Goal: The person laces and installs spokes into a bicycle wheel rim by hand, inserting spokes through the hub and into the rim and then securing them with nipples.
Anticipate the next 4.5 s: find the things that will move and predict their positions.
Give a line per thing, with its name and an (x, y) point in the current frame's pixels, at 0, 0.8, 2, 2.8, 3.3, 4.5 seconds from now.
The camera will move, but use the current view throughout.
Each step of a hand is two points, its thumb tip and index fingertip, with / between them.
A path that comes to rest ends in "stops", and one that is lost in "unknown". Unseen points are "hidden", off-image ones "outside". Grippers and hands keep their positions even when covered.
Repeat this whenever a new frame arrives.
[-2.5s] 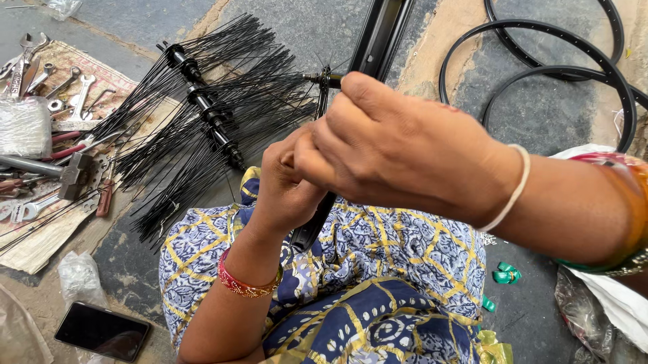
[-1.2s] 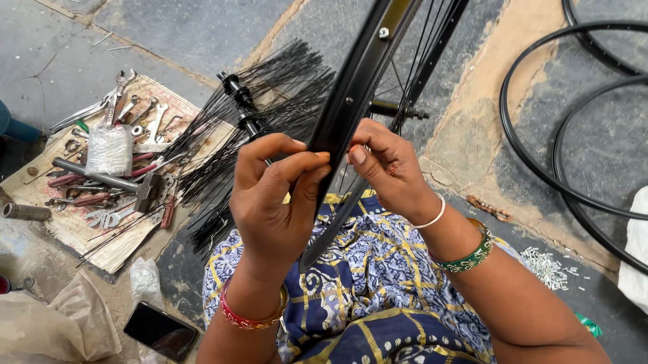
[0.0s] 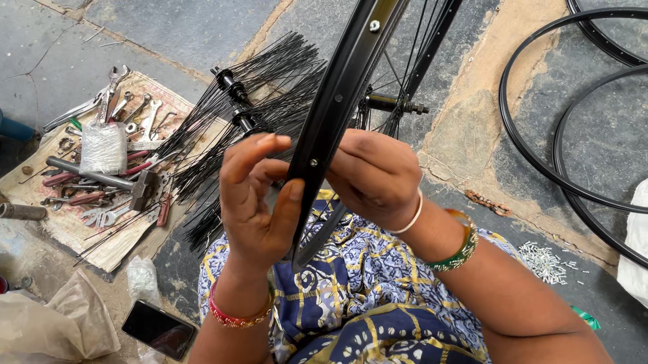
black bicycle wheel rim with hub and spokes: (354, 101) (330, 103) (344, 99) (343, 120) (349, 119) (365, 110)
left hand: (295, 181)/(274, 147) (290, 227)/(314, 210) (276, 213)/(303, 196) (291, 219)/(316, 199) (301, 222)/(316, 205) (267, 210)/(274, 192)
right hand: (315, 162)/(314, 149) (319, 136)/(298, 119) (321, 134)/(308, 118) (339, 171)/(338, 157) (333, 171)/(316, 167) (531, 212)/(535, 208)

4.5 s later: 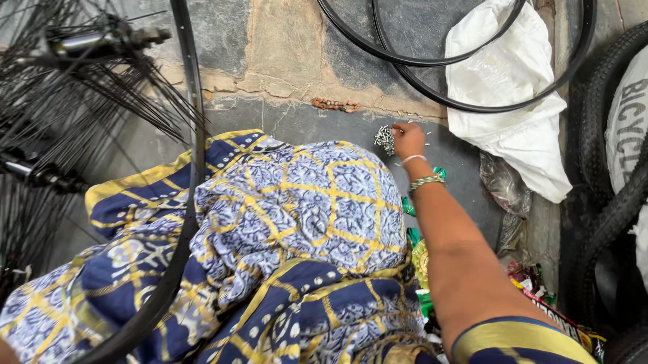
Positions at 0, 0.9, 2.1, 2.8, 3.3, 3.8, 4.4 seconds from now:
black bicycle wheel rim with hub and spokes: (132, 91) (115, 89) (86, 91) (62, 144) outside outside outside
left hand: (15, 317)/(17, 282) (29, 291)/(28, 256) (49, 271)/(48, 228) (112, 252)/(110, 197) (84, 266)/(76, 215) (57, 302)/(52, 261) (66, 304)/(61, 260)
right hand: (392, 128)/(394, 123) (394, 117)/(398, 119) (405, 116)/(406, 106) outside outside outside outside

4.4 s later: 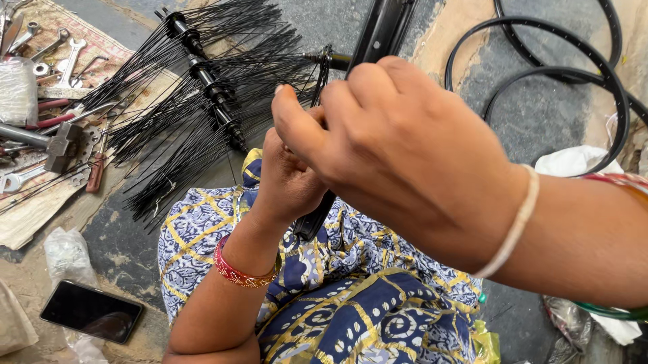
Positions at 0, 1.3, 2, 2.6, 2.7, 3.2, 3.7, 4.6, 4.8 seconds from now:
black bicycle wheel rim with hub and spokes: (359, 71) (394, 63) (397, 64) (398, 64) (396, 67) (408, 72) (393, 69) (369, 70) (371, 71)
left hand: (344, 152)/(345, 130) (356, 159)/(360, 143) (362, 162)/(364, 142) (361, 161)/(360, 148) (355, 167)/(356, 149) (362, 172)/(338, 131) (357, 163)/(358, 147) (318, 148)/(319, 134) (317, 139)/(315, 132)
right hand: (325, 145)/(305, 106) (360, 125)/(359, 123) (363, 129)/(361, 130) (363, 131)/(360, 130) (366, 134)/(361, 132) (356, 168)/(355, 150) (362, 139)/(362, 124) (354, 112)/(353, 110) (354, 111)/(352, 111)

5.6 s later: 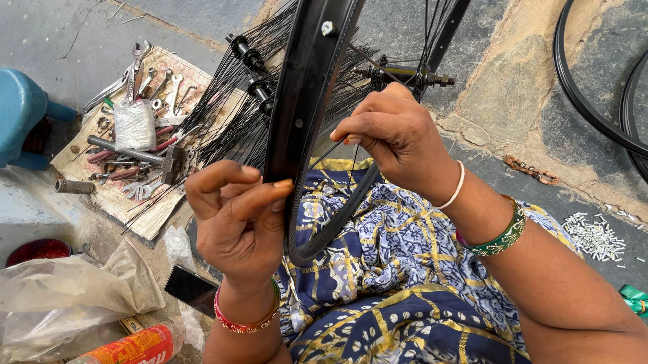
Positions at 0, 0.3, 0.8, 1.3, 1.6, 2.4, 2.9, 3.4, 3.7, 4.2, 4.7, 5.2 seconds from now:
black bicycle wheel rim with hub and spokes: (344, 93) (347, 92) (344, 94) (344, 96) (342, 96) (348, 95) (339, 94) (344, 89) (341, 86) (337, 90) (338, 83) (334, 77)
left hand: (285, 188)/(279, 178) (284, 189)/(270, 180) (281, 189)/(276, 177) (278, 199)/(257, 197) (276, 190)/(264, 188) (283, 193)/(269, 186) (278, 188)/(266, 183) (275, 184)/(263, 178) (274, 179)/(264, 172) (278, 176)/(267, 168) (263, 228)/(260, 189) (293, 190)/(209, 161)
right hand: (348, 135)/(338, 139) (342, 144)/(334, 145) (314, 181)/(307, 162) (302, 186)/(292, 180) (298, 182)/(307, 157) (289, 187)/(290, 182) (296, 187)/(282, 166) (309, 176)/(297, 164) (295, 174)/(306, 160) (321, 173)/(296, 162) (294, 175)/(288, 161) (367, 143)/(374, 116)

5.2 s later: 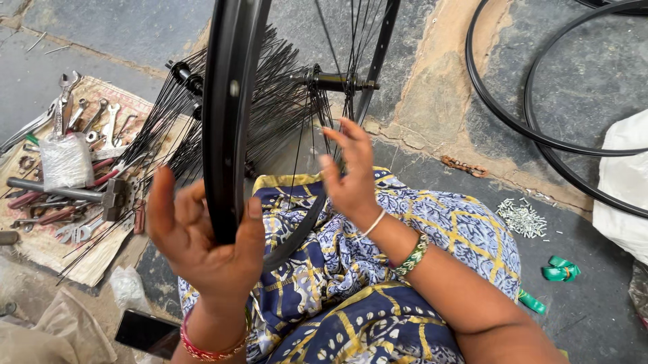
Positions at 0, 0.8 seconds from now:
black bicycle wheel rim with hub and spokes: (278, 96) (274, 81)
left hand: (251, 205)/(161, 185) (261, 144)/(200, 112)
right hand: (320, 155)/(324, 129) (271, 132)/(264, 110)

